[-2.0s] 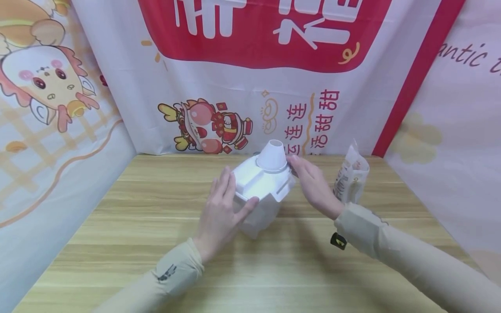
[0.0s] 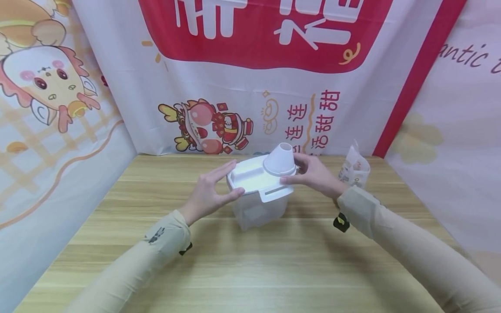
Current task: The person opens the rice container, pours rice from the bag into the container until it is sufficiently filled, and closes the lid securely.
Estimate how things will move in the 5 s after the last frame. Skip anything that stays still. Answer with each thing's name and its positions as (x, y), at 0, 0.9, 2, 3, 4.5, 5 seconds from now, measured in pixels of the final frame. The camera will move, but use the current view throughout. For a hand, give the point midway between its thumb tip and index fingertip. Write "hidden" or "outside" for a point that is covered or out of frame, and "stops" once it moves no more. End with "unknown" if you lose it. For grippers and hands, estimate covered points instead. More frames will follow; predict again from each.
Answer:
left hand: (237, 176) (237, 173) (231, 168) (228, 173) stops
right hand: (278, 168) (280, 171) (289, 173) (294, 174) (293, 175) (290, 172)

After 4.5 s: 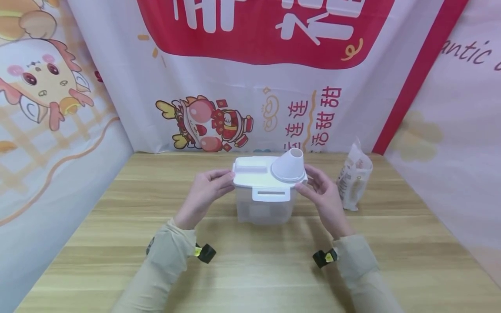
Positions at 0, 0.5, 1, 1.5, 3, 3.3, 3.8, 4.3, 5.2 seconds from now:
right hand: (296, 173) (294, 171) (287, 170) stops

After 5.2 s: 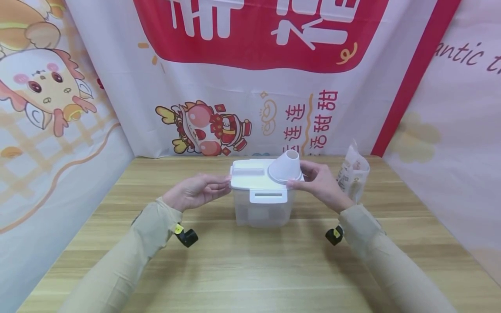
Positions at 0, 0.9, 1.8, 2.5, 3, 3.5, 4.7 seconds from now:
left hand: (227, 177) (226, 177) (225, 174) (227, 171) (228, 168) (242, 169) (242, 170)

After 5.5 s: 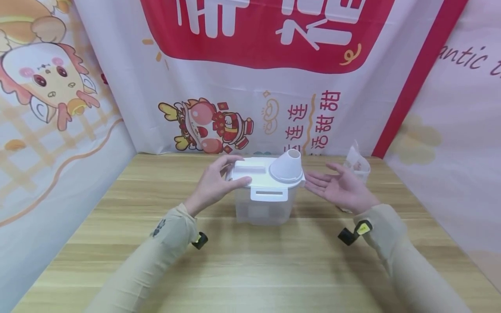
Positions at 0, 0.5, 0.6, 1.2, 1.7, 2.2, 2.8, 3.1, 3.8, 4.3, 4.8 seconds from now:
right hand: (313, 168) (306, 169) (304, 169) (301, 170) stops

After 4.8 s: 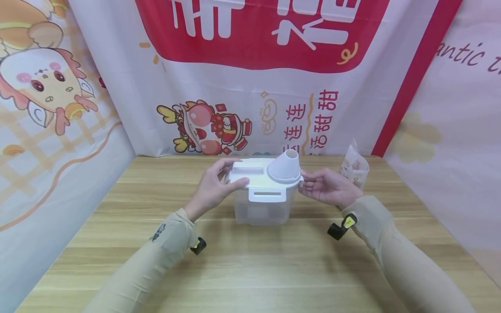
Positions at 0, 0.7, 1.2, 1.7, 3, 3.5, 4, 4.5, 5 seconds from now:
right hand: (296, 172) (296, 173) (298, 170) (298, 170) (290, 191) (284, 192) stops

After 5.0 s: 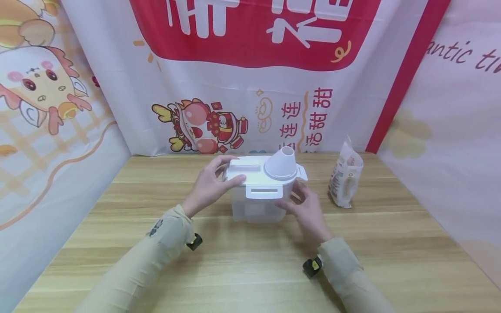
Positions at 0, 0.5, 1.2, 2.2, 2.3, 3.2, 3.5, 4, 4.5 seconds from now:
left hand: (237, 167) (235, 163) (246, 157) (249, 159) stops

